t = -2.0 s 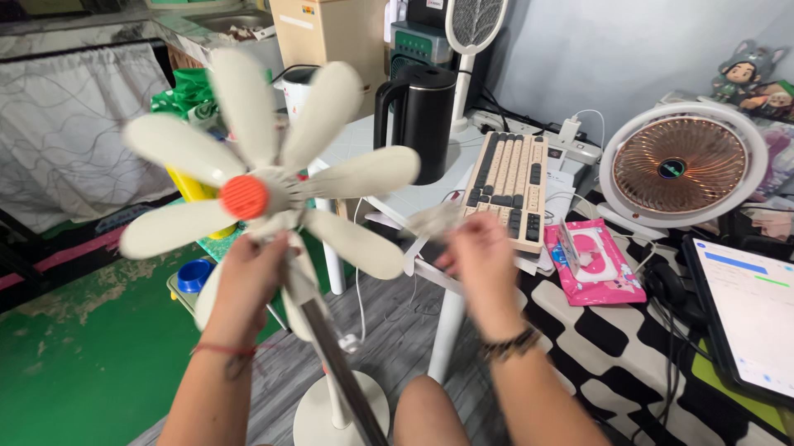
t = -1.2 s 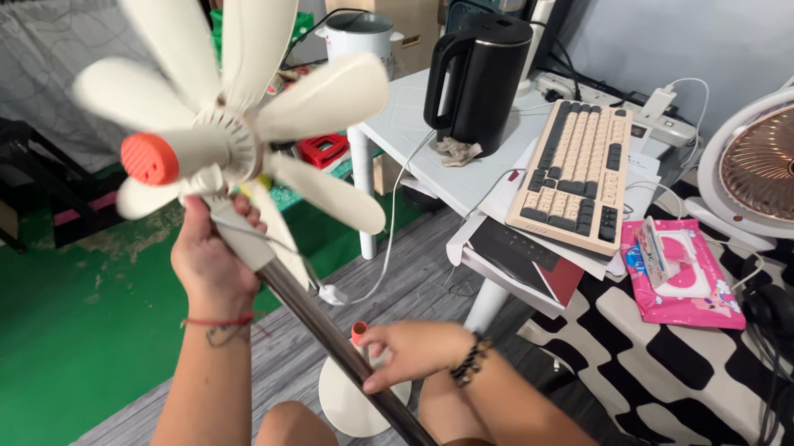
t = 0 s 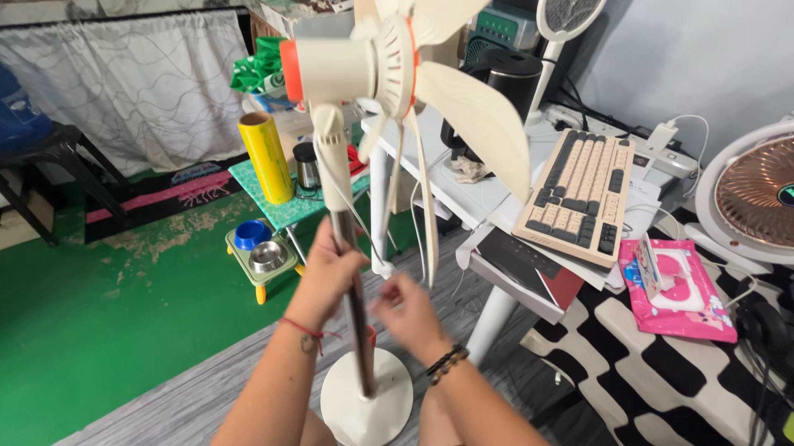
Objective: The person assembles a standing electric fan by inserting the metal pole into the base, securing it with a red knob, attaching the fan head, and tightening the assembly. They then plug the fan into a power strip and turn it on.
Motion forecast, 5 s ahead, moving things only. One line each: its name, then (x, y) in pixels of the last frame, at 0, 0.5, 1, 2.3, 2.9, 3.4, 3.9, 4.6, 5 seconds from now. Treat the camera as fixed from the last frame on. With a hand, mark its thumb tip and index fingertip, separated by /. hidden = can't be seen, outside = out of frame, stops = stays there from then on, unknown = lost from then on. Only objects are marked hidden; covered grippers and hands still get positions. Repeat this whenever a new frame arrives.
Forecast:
cream fan head on metal pole: (337, 180) (390, 175) (396, 203) (385, 191) (397, 176) (370, 197) (389, 197) (393, 196) (398, 199)
left hand: (365, 257)/(358, 229) (389, 237)/(389, 194) (400, 256)/(401, 228) (386, 246)/(387, 221) (360, 330)/(349, 311) (381, 349)/(383, 336) (372, 340)/(375, 320) (375, 345)/(373, 324) (377, 349)/(377, 326)
right hand: (372, 304)/(386, 293) (382, 244)/(377, 236) (373, 282)/(376, 274) (367, 273)/(371, 270) (358, 259)/(354, 254) (341, 271)/(339, 267) (356, 259)/(353, 254) stops

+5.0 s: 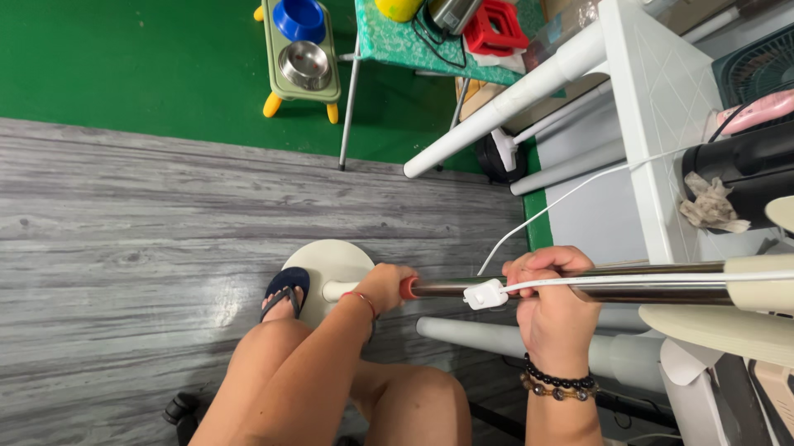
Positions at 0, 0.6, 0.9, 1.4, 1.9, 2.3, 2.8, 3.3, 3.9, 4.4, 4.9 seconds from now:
cream fan head on metal pole: (722, 284) (725, 272) (728, 274) (733, 275) (724, 302) (716, 290) (677, 245) (685, 286) (679, 289) (706, 294) (694, 286)
left hand: (406, 305)/(419, 278) (412, 313)/(407, 269) (407, 311)/(411, 282) (410, 303)/(406, 269) (406, 288)/(412, 277) (402, 290)/(411, 278) (449, 302)/(450, 294) (433, 314)/(436, 305) (411, 297)/(411, 286) (408, 301)/(414, 289) (422, 291)/(424, 283)
right hand: (526, 271)/(536, 266) (532, 266)/(541, 259) (536, 266)/(545, 259) (532, 264)/(541, 257) (528, 265)/(539, 266) (532, 264)/(545, 262) (528, 268)/(538, 263) (586, 265)/(589, 290) (575, 260)/(587, 283) (601, 267)/(602, 297) (595, 261)/(597, 283)

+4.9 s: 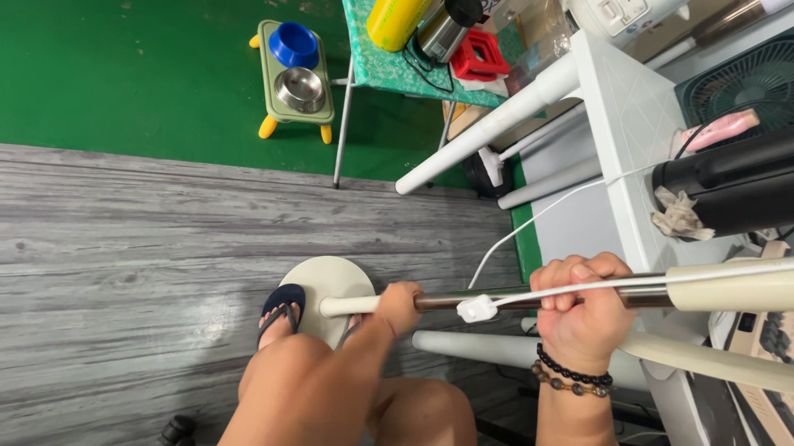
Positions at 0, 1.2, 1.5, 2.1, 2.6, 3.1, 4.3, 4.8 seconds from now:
cream fan head on metal pole: (670, 290) (675, 285) (679, 295) (676, 285) (681, 290) (683, 286) (678, 303) (662, 234)
right hand: (584, 268)/(585, 289) (586, 266)/(587, 289) (592, 263)/(591, 289) (588, 267)/(587, 282) (594, 267)/(588, 288) (592, 266)/(588, 291) (604, 276)/(602, 295) (586, 236)/(589, 258)

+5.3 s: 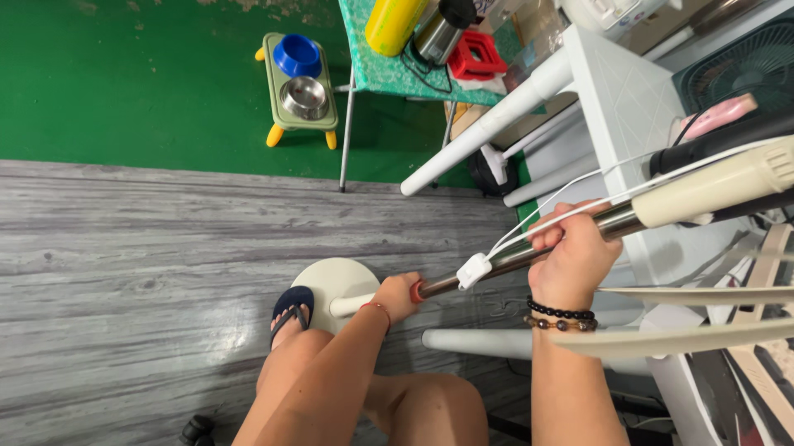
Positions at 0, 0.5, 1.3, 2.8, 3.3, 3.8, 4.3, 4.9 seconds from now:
cream fan head on metal pole: (639, 213) (654, 230) (652, 223) (660, 304) (641, 330) (775, 334) (737, 278) (782, 322)
red locking collar: (417, 292) (418, 301) (417, 294) (419, 312) (417, 310) (412, 302) (429, 292) (422, 288)
left hand: (416, 309)/(420, 283) (402, 318)/(414, 303) (422, 295)/(422, 288) (402, 324)/(418, 305) (418, 326)/(423, 316) (395, 320)/(407, 294) (432, 271)/(453, 256) (425, 309)/(425, 282)
right hand: (569, 215)/(576, 215) (574, 224)/(583, 242) (574, 220)/(575, 237) (701, 319)/(697, 328) (751, 350)/(742, 366) (717, 337)/(700, 346) (654, 266)/(648, 287) (692, 313)/(693, 337)

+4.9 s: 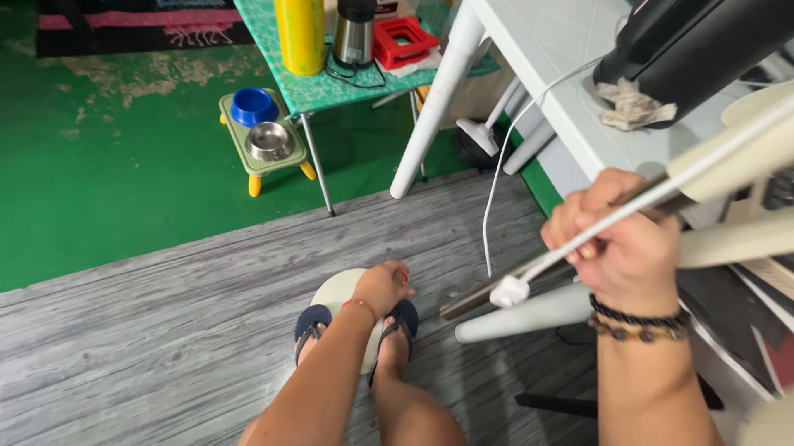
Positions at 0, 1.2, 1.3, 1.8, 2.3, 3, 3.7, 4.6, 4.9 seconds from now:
cream fan head on metal pole: (680, 186) (656, 286) (656, 296) (617, 233) (567, 147) (508, 88) (450, 33) (351, 48) (355, 59)
red locking collar: (402, 276) (392, 318) (397, 317) (402, 293) (397, 288) (391, 281) (391, 281) (396, 276) (399, 280)
left hand: (409, 295)/(404, 270) (401, 328)/(407, 307) (400, 330)/(407, 306) (405, 305)/(409, 281) (401, 290)/(411, 263) (432, 262)/(430, 248) (424, 244)/(418, 239) (382, 240)/(375, 238) (392, 235)/(385, 233)
right hand: (590, 211)/(603, 235) (591, 296)/(593, 303) (590, 299)/(590, 307) (528, 243)/(537, 261) (493, 172)/(508, 189) (434, 138)/(437, 138) (396, 295)/(409, 269) (383, 285)/(414, 268) (391, 292)/(410, 251)

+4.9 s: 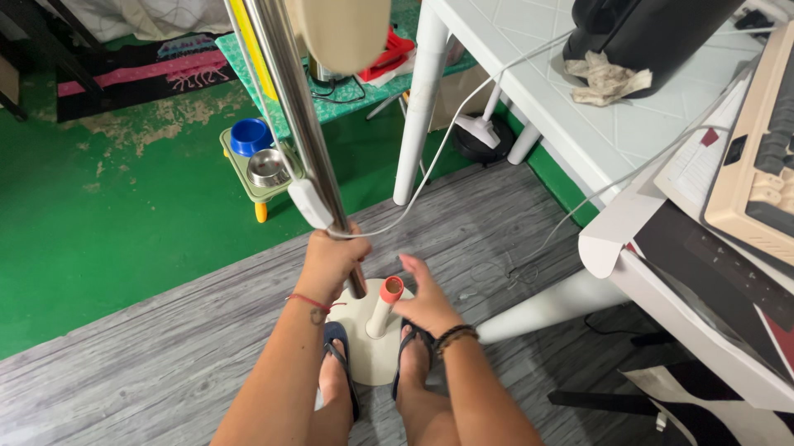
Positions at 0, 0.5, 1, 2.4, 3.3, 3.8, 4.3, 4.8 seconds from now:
cream fan head on metal pole: (288, 81) (311, 101) (318, 106) (379, 89) (368, 97) (354, 92) (385, 59) (401, 19)
red locking collar: (392, 289) (396, 291) (448, 291) (403, 277) (406, 276) (399, 273) (397, 265) (394, 257)
left hand: (367, 244)/(358, 244) (394, 237)/(384, 233) (394, 241)/(386, 235) (409, 229)/(402, 225) (418, 223)/(408, 221) (412, 223)/(406, 220) (421, 227)/(409, 212) (408, 216)/(399, 170)
right hand: (386, 302)/(400, 257) (386, 302)/(390, 278) (430, 299)/(434, 286) (391, 291)/(402, 263) (397, 288)/(405, 261) (391, 280)/(398, 253) (374, 251)/(385, 209) (378, 257)/(387, 240)

